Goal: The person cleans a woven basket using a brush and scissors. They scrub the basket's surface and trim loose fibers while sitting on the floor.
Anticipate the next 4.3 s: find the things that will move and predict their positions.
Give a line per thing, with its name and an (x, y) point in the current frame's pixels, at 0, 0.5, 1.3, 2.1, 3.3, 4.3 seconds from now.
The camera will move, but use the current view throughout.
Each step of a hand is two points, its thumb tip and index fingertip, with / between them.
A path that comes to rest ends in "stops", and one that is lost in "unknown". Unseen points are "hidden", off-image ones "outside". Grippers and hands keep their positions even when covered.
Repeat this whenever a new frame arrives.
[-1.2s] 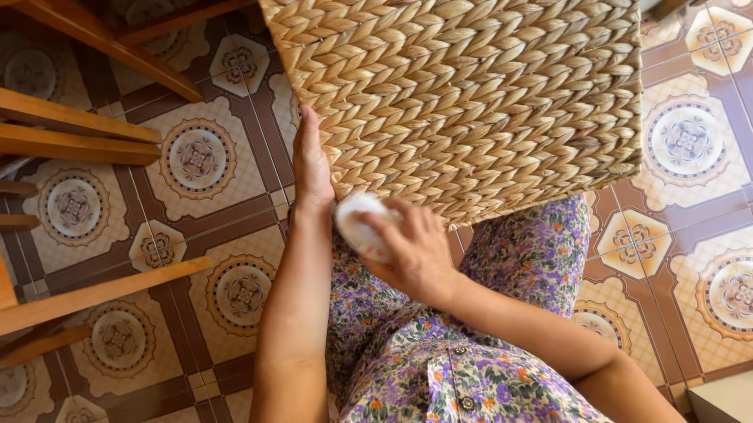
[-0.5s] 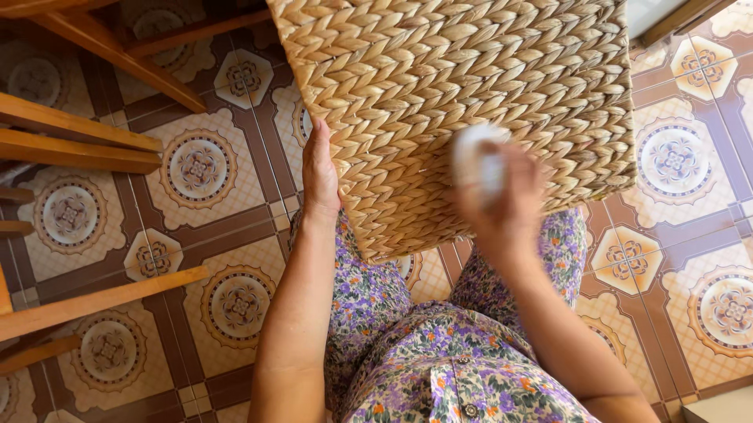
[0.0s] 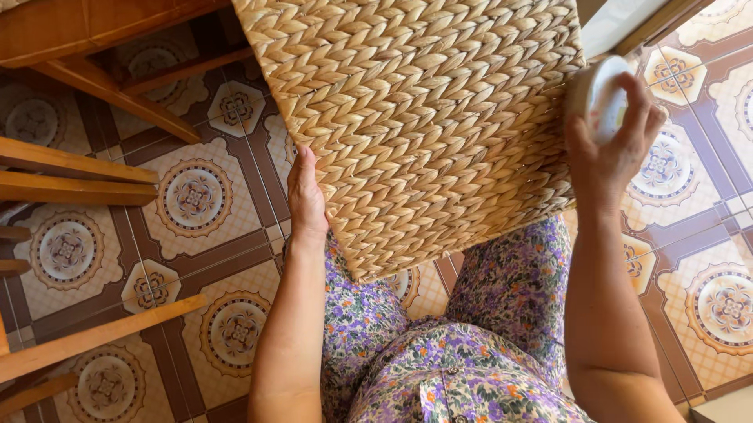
woven basket: (424, 127) (426, 122) (444, 122) (431, 128) (424, 142) (439, 133)
white oval scrub brush: (604, 101) (530, 88) (488, 98) (556, 113) (613, 178) (534, 162)
left hand: (299, 150)/(319, 131) (296, 150)/(320, 129) (293, 148)/(322, 127) stops
right hand: (567, 106)/(612, 78) (514, 100)/(537, 66) (461, 102)/(487, 70) (532, 115)/(558, 92) (583, 190)/(624, 161) (505, 177)/(535, 145)

